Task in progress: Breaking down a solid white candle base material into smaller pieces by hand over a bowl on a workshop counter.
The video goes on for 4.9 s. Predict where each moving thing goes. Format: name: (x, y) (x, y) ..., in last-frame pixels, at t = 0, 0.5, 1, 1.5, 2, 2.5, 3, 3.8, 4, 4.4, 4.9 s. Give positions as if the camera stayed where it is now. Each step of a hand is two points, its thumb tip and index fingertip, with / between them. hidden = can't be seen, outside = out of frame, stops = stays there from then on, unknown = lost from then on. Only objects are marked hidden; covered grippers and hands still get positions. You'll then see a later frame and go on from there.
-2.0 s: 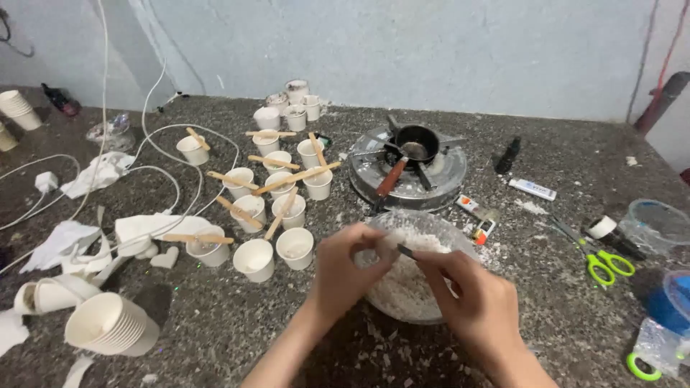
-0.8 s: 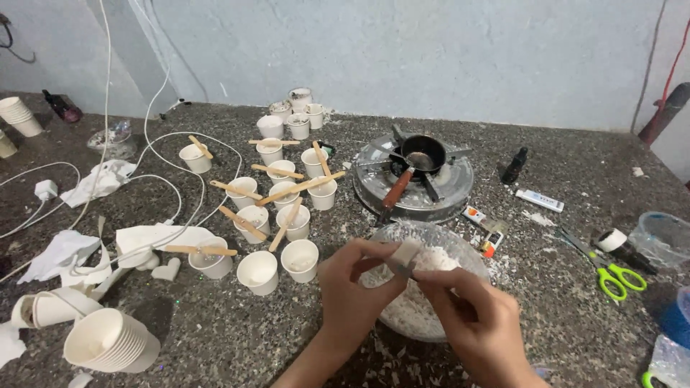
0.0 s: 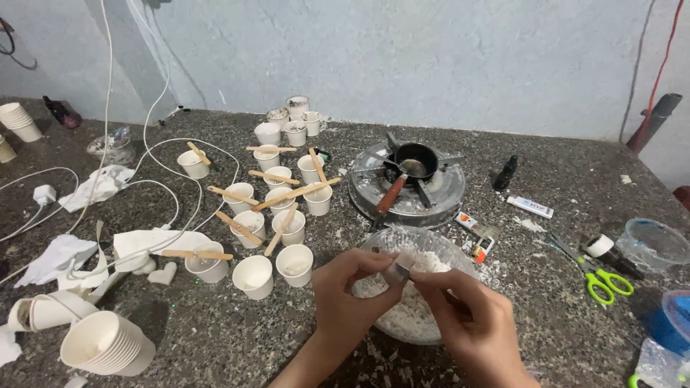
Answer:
thin metal blade: (404, 272) (417, 256) (408, 263) (406, 270) (403, 274) (403, 271) (420, 257) (395, 277) (410, 263) (401, 274) (406, 268)
left hand: (398, 273)/(390, 270) (402, 275)/(391, 262) (404, 270)/(392, 259) (397, 268)/(389, 255) (400, 272)/(388, 256) (395, 274)/(390, 263) (401, 279)/(389, 266) (402, 273)/(391, 263) (399, 278)/(390, 268) (396, 270)/(385, 266) (397, 273)/(386, 263)
right hand: (421, 290)/(412, 282) (439, 279)/(425, 261) (430, 279)/(418, 264) (424, 286)/(415, 273) (419, 293)/(409, 279) (419, 287)/(409, 281) (436, 280)/(429, 272) (417, 295)/(408, 285) (431, 288)/(422, 279) (422, 291)/(412, 282) (422, 290)/(418, 278)

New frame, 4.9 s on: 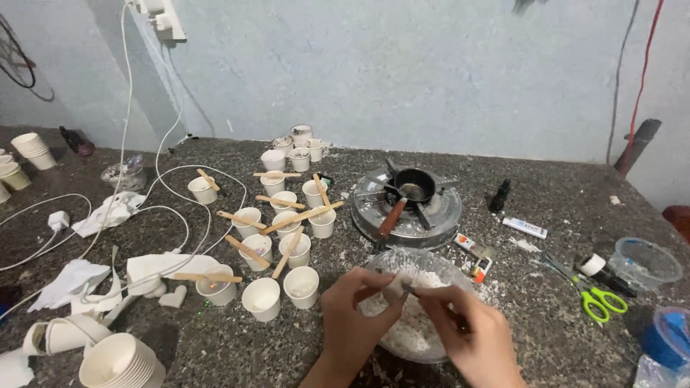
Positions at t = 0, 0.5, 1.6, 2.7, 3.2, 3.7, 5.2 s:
thin metal blade: (409, 289) (412, 282) (420, 278) hidden (420, 270) (402, 290) (396, 295)
right hand: (425, 311)/(420, 299) (432, 303)/(425, 292) (435, 299)/(427, 289) (645, 316)/(619, 276) (431, 287)/(423, 263) (414, 306)/(407, 297) (418, 311)/(410, 308)

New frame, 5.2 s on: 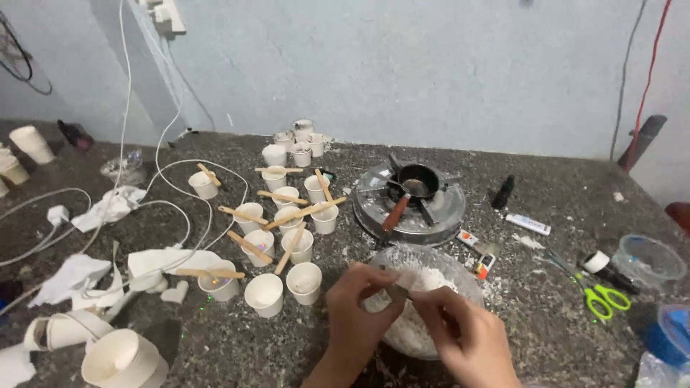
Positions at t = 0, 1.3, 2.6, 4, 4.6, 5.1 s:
thin metal blade: (401, 292) (413, 286) (415, 283) (410, 287) (418, 280) (405, 294)
right hand: (424, 308)/(416, 306) (432, 306)/(425, 301) (427, 302)/(421, 297) (426, 302)/(419, 299) (439, 299)/(431, 294) (422, 308)/(413, 305)

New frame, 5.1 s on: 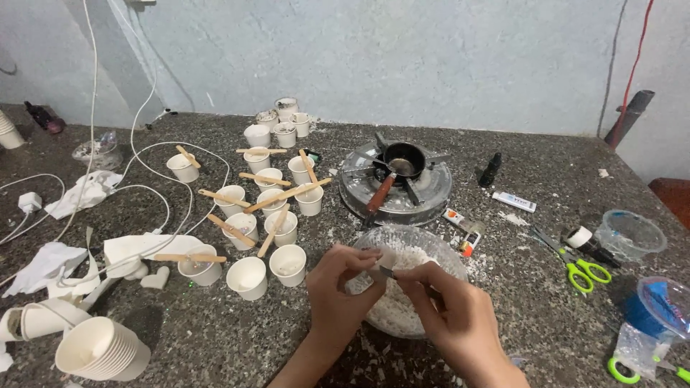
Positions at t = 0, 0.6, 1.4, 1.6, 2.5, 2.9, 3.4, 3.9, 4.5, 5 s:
thin metal blade: (388, 273) (385, 277) (382, 275) (382, 274) (434, 247) (382, 279) (381, 278) (395, 268) (399, 261) (404, 258)
right hand: (405, 286)/(397, 283) (403, 289)/(395, 286) (402, 287)/(396, 285) (402, 287)/(394, 284) (443, 263)/(435, 251) (404, 291)/(395, 286) (400, 291)/(394, 286) (411, 283)/(402, 276) (416, 277)/(406, 271) (416, 279)/(411, 273)

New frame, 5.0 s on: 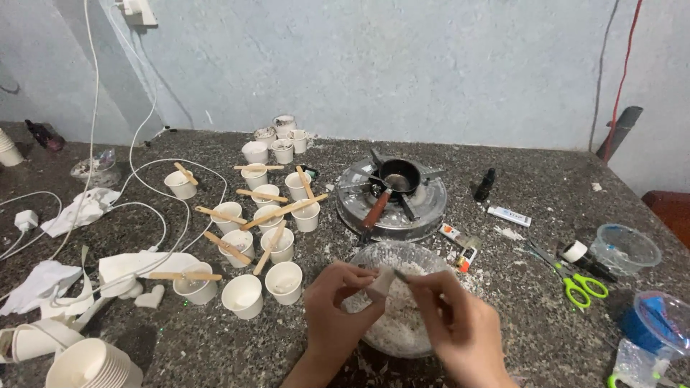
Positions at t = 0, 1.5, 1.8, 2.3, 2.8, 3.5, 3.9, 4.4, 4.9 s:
thin metal blade: (401, 276) (424, 269) (376, 296) (375, 296) (375, 294) (376, 292) (379, 289) (384, 286) (390, 281)
right hand: (413, 297)/(407, 291) (429, 285)/(423, 276) (398, 309)/(390, 305) (397, 308)/(390, 306) (396, 306)/(390, 303) (398, 303)/(392, 299) (399, 303)/(393, 298) (403, 299)/(395, 294) (408, 296)/(400, 289)

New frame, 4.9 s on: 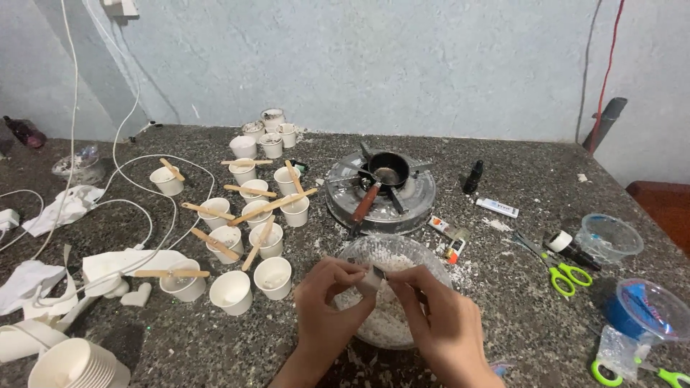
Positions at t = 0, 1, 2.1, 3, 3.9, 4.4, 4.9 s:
small white wax piece: (370, 281) (368, 268) (369, 275) (373, 275) (373, 278) (370, 279) (366, 277)
thin metal blade: (379, 273) (398, 260) (396, 260) (401, 260) (387, 268) (382, 272) (382, 273)
left hand: (371, 282)/(360, 288) (374, 276)/(370, 260) (377, 286)/(362, 269) (380, 285)/(370, 270) (379, 281)/(372, 268) (377, 282)/(368, 267) (374, 281)/(363, 266)
right hand: (397, 287)/(390, 281) (410, 276)/(407, 271) (410, 278)/(404, 272) (410, 281)/(403, 273) (402, 284)/(397, 278) (398, 285)/(391, 284) (397, 287)/(390, 287)

